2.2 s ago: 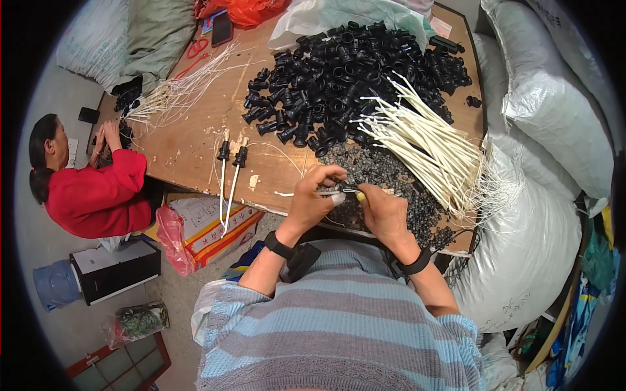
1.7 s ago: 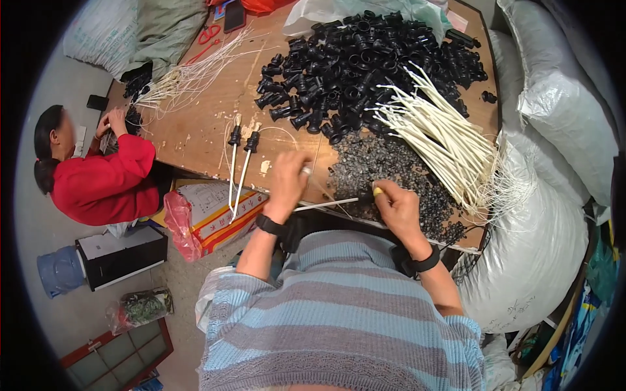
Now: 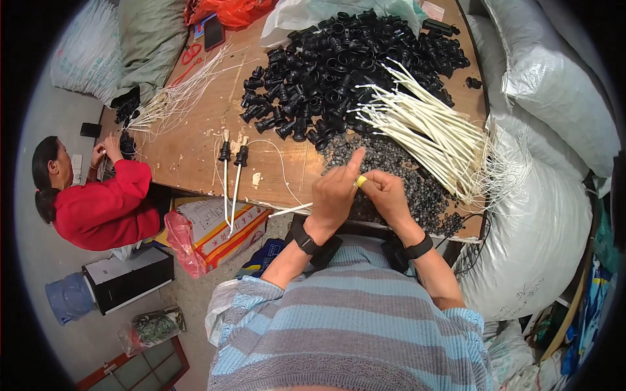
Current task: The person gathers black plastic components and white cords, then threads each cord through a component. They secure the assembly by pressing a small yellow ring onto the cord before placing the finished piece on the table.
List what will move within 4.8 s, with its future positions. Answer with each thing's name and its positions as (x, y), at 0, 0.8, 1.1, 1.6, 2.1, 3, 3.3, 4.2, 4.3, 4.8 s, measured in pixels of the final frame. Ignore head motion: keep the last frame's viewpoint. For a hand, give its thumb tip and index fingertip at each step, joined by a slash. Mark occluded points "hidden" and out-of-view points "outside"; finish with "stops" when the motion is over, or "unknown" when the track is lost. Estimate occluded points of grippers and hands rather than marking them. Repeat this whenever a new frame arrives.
black socket with white cord: (350, 199) (357, 193) (357, 193) (352, 200) (346, 187) (357, 189) (359, 190) (289, 163) (252, 152) (242, 155)
left hand: (351, 179)/(361, 150) (352, 179)/(358, 170) (355, 180)/(359, 170) (348, 181)/(350, 180) (351, 184)/(355, 177) (353, 198)/(363, 185) (351, 199)/(362, 191) (287, 170)/(290, 153) (248, 159)/(246, 144) (269, 157)/(276, 140)
right hand: (361, 182)/(358, 183) (365, 180)/(361, 180) (364, 182)/(360, 179) (362, 189)/(360, 184) (363, 187)/(363, 181) (379, 195)/(370, 178) (379, 199)/(368, 181) (371, 162)/(370, 140) (361, 170)/(359, 149) (394, 181)/(395, 170)

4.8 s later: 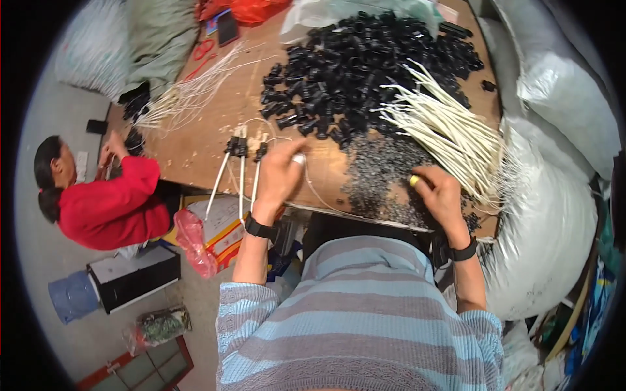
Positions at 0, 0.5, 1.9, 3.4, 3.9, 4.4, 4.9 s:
black plastic socket: hidden (334, 157) (335, 170) (370, 185) (372, 189) (370, 194) (370, 195)
white sleeved cord: hidden (442, 163) (343, 154) (308, 193) stops
left hand: (289, 156)/(297, 139) (336, 158)/(337, 149) (341, 177)/(340, 171) (353, 187)/(370, 175) (357, 188)/(374, 172) (353, 197)/(371, 169) (354, 197)/(371, 170)
right hand: (415, 182)/(416, 171) (447, 176)/(448, 171) (388, 212)/(375, 176) (383, 192)/(381, 185) (382, 195)/(378, 184) (385, 194)/(386, 188) (384, 195)/(384, 193)

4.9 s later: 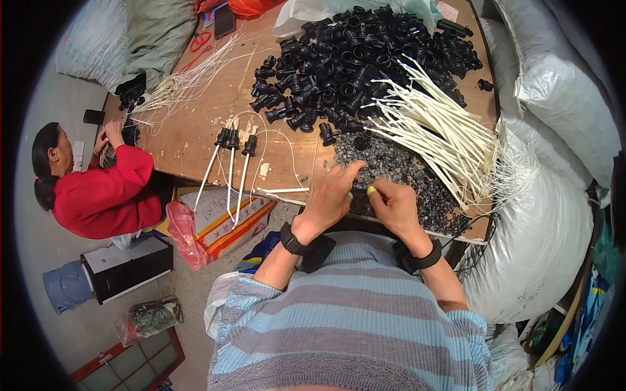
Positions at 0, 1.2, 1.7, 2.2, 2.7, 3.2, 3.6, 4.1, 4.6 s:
black plastic socket: (358, 190) (355, 204) (364, 199) (368, 195) (362, 180) (369, 187) (365, 184) (352, 193) (269, 148)
white sleeved cord: (295, 190) (292, 199) (325, 217) (302, 193) (305, 169) (301, 195) (291, 191) (282, 191) (258, 190)
left hand: (342, 191)/(360, 164) (348, 192)/(359, 189) (302, 183)/(307, 171) (367, 188)/(381, 180) (359, 181)/(363, 173) (356, 194)/(371, 175) (357, 188)/(363, 174) (345, 196)/(352, 187) (298, 151)/(296, 135)
right hand: (373, 190)/(373, 188) (364, 197)/(356, 186) (372, 192)/(368, 188) (368, 179)/(364, 174) (369, 180)/(372, 182) (389, 178)/(382, 172) (374, 185)/(372, 170) (358, 200)/(363, 194) (372, 201)/(372, 183)

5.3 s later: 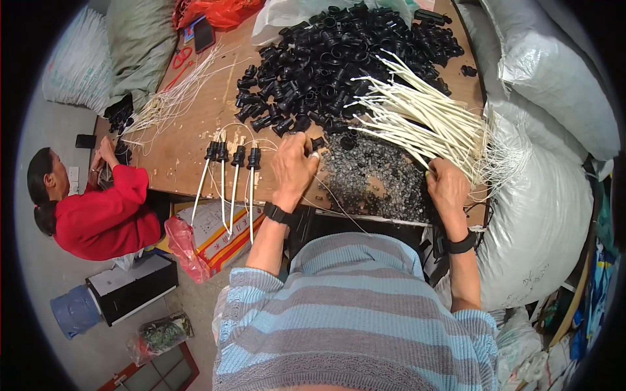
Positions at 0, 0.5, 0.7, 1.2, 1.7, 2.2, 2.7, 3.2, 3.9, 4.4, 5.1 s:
black plastic socket: (316, 144) (328, 159) (322, 160) (366, 182) (334, 173) (346, 179) (343, 175) (350, 182) (334, 181) (359, 198) (353, 191)
white sleeved cord: (406, 150) (355, 173) (358, 167) (294, 193) (351, 155) (286, 199) (361, 161) (286, 197) (288, 192) (323, 211) (295, 206)
left hand: (312, 155)/(307, 146) (323, 165)/(330, 149) (315, 165)/(325, 152) (361, 189)/(371, 169) (337, 180)/(337, 166) (330, 189)/(345, 169) (342, 185)/(346, 169) (333, 189)/(347, 172) (343, 185)/(344, 174) (286, 177)/(283, 165) (349, 175)/(359, 150)
right hand: (433, 173)/(435, 168) (389, 186)/(383, 176) (389, 187)/(384, 175) (391, 180)/(395, 176) (360, 193)/(356, 179) (367, 183)/(363, 177) (364, 191)/(361, 182) (364, 184)/(363, 178) (364, 188)/(360, 177) (368, 188)/(366, 183) (359, 177)/(355, 178)

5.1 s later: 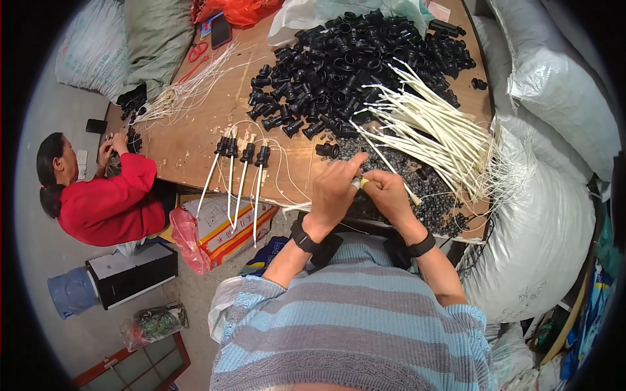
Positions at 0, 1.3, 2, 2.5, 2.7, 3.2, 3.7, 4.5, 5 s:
black plastic socket: (356, 195) (356, 182) (354, 191) (266, 156) stops
white sleeved cord: (298, 206) (295, 204) (283, 193) (252, 202) stops
black plastic socket: (328, 151) (328, 151) (328, 151) (328, 151) (331, 152) (314, 151) (316, 153) (333, 162) (344, 174)
white sleeved cord: (380, 155) (380, 155) (380, 155) (380, 155) (372, 153) (356, 157) (349, 168) (342, 143) (357, 166)
left hand: (352, 180)/(364, 156) (351, 189)/(357, 174) (347, 197)/(356, 184) (289, 158)/(287, 144) (332, 158)/(333, 145) (309, 158)/(314, 138) (311, 162)/(315, 145) (336, 171)/(335, 166) (331, 184)/(344, 167)
right hand: (362, 182)/(358, 184) (375, 190)/(364, 174) (362, 195)/(364, 190) (375, 187)/(379, 177) (400, 182)/(406, 178) (394, 186)/(392, 177) (388, 192)/(381, 182) (372, 191)/(371, 182) (372, 182)/(369, 175)

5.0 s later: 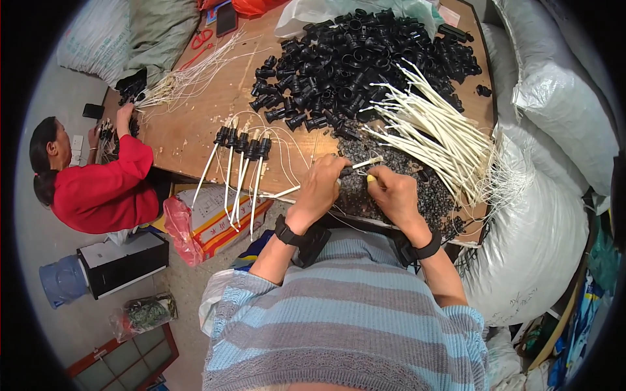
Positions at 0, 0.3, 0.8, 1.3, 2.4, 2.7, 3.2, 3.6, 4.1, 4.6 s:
black plastic socket: (345, 171) (355, 180) (347, 182) (341, 181) (355, 194) (353, 203) (364, 192) (354, 185) (357, 192) (354, 193)
white sleeved cord: (363, 163) (291, 193) (293, 186) (290, 184) (298, 204) (290, 208) (330, 200) (300, 202) (299, 189) (296, 198)
left hand: (331, 180)/(346, 163) (336, 185)/(355, 168) (350, 185)/(354, 173) (343, 181)/(348, 177) (350, 196)/(353, 190) (351, 193)/(354, 188) (311, 166)/(312, 156) (357, 175)/(358, 169) (352, 175)/(355, 155) (349, 175)/(354, 158)
right hand: (373, 180)/(371, 173) (368, 183)/(366, 176) (367, 188)/(365, 183) (363, 187)/(360, 176) (370, 191)/(368, 186) (363, 197)/(357, 189) (375, 184)/(374, 184) (367, 180)/(365, 179) (367, 178)/(365, 177) (367, 184)/(364, 178)

